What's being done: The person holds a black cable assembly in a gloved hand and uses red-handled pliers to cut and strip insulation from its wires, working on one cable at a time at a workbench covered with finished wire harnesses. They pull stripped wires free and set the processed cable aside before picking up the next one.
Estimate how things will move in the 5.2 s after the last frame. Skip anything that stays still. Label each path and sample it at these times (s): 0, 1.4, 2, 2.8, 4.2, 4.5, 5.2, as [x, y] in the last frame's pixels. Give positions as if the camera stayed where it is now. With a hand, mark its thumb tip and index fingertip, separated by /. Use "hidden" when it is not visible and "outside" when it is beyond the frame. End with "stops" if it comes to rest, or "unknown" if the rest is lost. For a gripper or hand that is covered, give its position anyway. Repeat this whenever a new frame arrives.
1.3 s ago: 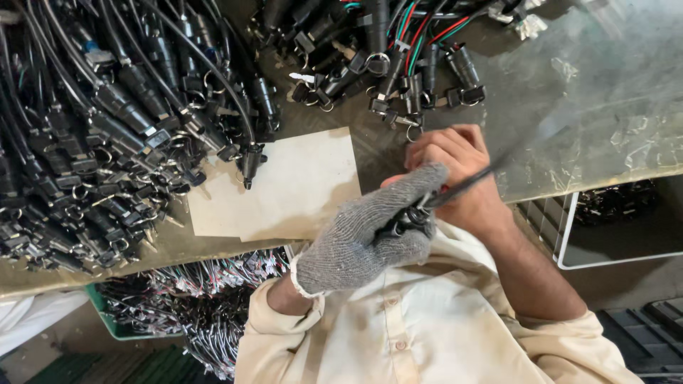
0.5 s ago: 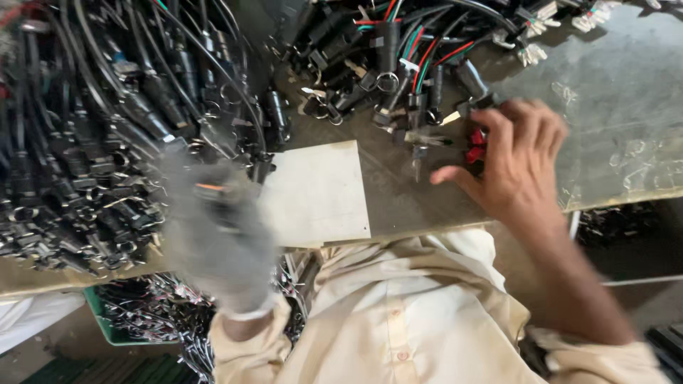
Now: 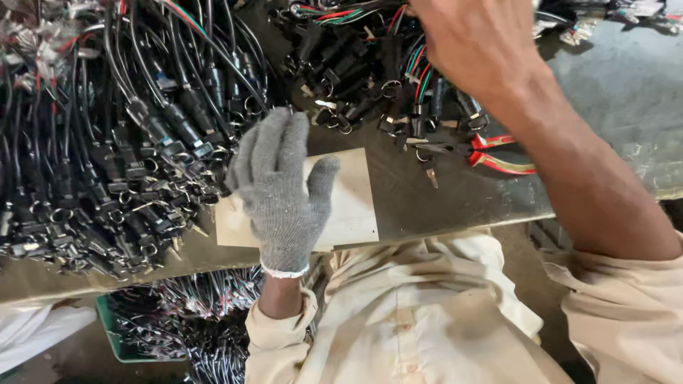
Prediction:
black key-switch cable assembly: hidden [382, 197] [490, 240] [486, 217] [352, 153] [346, 151] [343, 218]
left hand: [335, 159]/[295, 119] [311, 190]/[336, 182] [468, 287]/[455, 239] [444, 241]/[451, 233] [425, 210]/[417, 185] [416, 204]/[412, 176] [426, 247]/[432, 228]

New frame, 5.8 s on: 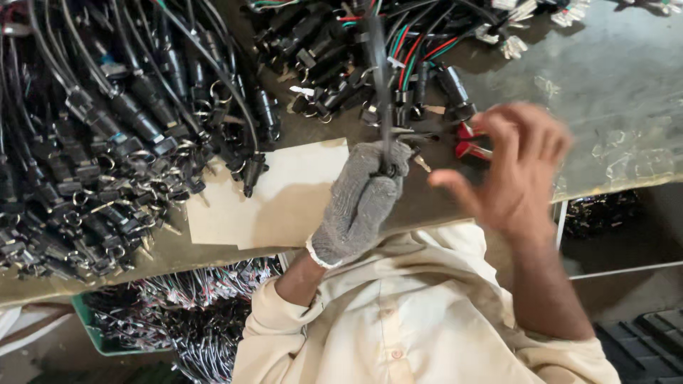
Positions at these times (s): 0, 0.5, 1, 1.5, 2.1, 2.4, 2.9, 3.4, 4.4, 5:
red-handled pliers: [467, 140] [494, 184] [437, 193] [428, 190] [426, 196] [426, 195] [436, 139] [466, 129] stops
black key-switch cable assembly: [382, 96] [465, 124] [456, 158] [432, 116] [448, 106] [450, 128] [275, 150] hidden hidden hidden
black key-switch cable assembly: hidden hidden hidden hidden hidden hidden hidden hidden [320, 287] [436, 172]
left hand: [390, 180]/[400, 161] [413, 215]/[420, 179] [412, 222]/[394, 159] [403, 216]/[382, 163] [388, 201]/[383, 151] [406, 225]/[396, 160] [288, 184]/[261, 152] [289, 140]/[236, 82] [389, 206]/[396, 179] [423, 226]/[434, 212]
right hand: [429, 185]/[477, 131] [468, 196]/[461, 176] [398, 182]/[439, 174] [412, 202]/[422, 170] [410, 205]/[423, 179] [410, 188]/[419, 171] [401, 159]/[440, 117] unknown

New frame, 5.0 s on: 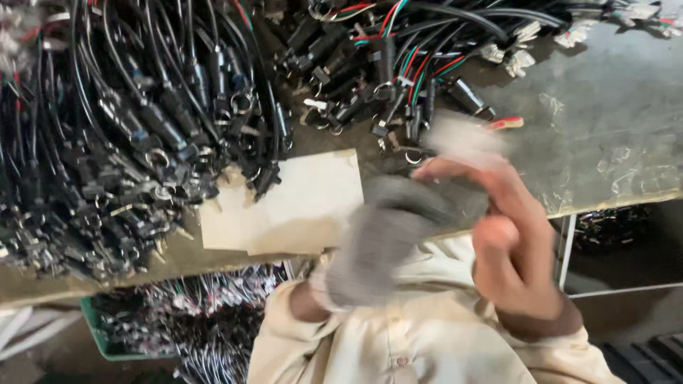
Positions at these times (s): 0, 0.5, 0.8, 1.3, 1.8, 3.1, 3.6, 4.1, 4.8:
black key-switch cable assembly: [438, 192] [508, 225] [379, 126] [290, 203] [301, 168] [329, 133] [399, 110] [393, 89] [445, 65]
left hand: [425, 240]/[435, 228] [452, 242]/[454, 231] [381, 183]/[396, 169] [404, 202]/[382, 183] [417, 203]/[394, 154] [420, 233]/[432, 197] [422, 200]/[428, 191] [417, 171]/[415, 143] [407, 148]/[413, 128]
right hand: [476, 226]/[452, 195] [675, 254]/[654, 227] [424, 194]/[401, 147] [418, 197]/[418, 165] [421, 201]/[422, 168] [417, 229]/[415, 223] [427, 210]/[409, 177] [414, 225]/[436, 176] [368, 270]/[378, 260]

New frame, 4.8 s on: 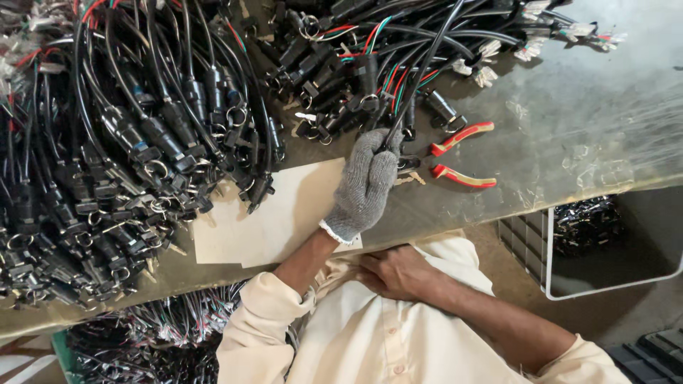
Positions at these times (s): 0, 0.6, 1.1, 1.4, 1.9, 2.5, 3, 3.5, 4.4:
red-handled pliers: [443, 160] [443, 160] [443, 160] [443, 160] [443, 160] [451, 164] [438, 187] [439, 185] [426, 194]
black key-switch cable assembly: [418, 80] [418, 78] [424, 71] [422, 71] [417, 71] [397, 90] [480, 152] [460, 150] [456, 126]
left hand: [390, 155]/[395, 136] [387, 155]/[394, 136] [389, 156]/[393, 137] [389, 155]/[394, 135] [386, 156]/[394, 138] [370, 181]/[385, 162] [387, 201]/[402, 168] [399, 229]/[399, 162] [390, 197]/[378, 156]
right hand: [360, 277]/[369, 268] [355, 282]/[360, 277] [353, 293]/[355, 278] [351, 301]/[352, 277] [353, 321]/[354, 288] [431, 187]/[456, 147] [436, 199]/[426, 171] [419, 184]/[432, 165] [416, 196]/[421, 173]

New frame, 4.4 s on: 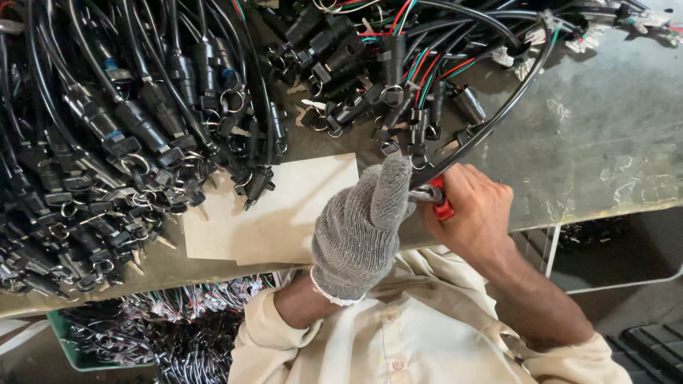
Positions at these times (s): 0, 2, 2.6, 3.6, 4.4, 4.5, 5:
red-handled pliers: [439, 197] [526, 146] stops
black key-switch cable assembly: hidden hidden [457, 192] [468, 266] [332, 116] [316, 179] [309, 197]
left hand: [401, 203]/[392, 161] [382, 220]/[368, 169] [393, 256]/[398, 234] [438, 261]/[457, 263] [414, 193]/[415, 160] [424, 188]/[412, 159] [436, 214]/[410, 150]

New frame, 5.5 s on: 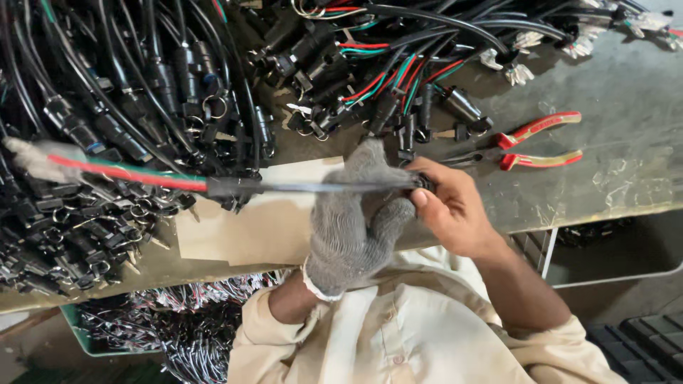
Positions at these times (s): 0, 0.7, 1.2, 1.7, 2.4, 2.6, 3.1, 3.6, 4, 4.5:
red-handled pliers: [512, 150] [512, 150] [512, 150] [585, 168] [437, 202] [434, 196] [435, 205] [429, 210] [436, 205] [475, 169]
black key-switch cable assembly: [293, 188] [302, 218] [343, 97] [476, 132] [490, 158] [469, 167] [452, 133] [462, 129] [485, 198] [283, 161]
left hand: [412, 206]/[396, 160] [407, 264]/[419, 241] [382, 180]/[396, 152] [407, 217]/[425, 190] [391, 220]/[401, 166] [395, 238]/[392, 166] [404, 230]/[389, 176] [393, 211]/[387, 164] [402, 261]/[415, 193] [287, 202]/[244, 161]
right hand: [421, 196]/[404, 186] [416, 255]/[377, 222] [432, 228]/[463, 152] [585, 185]/[546, 161] [405, 194]/[437, 180] [397, 189]/[434, 179] [413, 202]/[425, 180] [416, 215]/[423, 182] [411, 203]/[425, 187] [430, 180]/[474, 147]

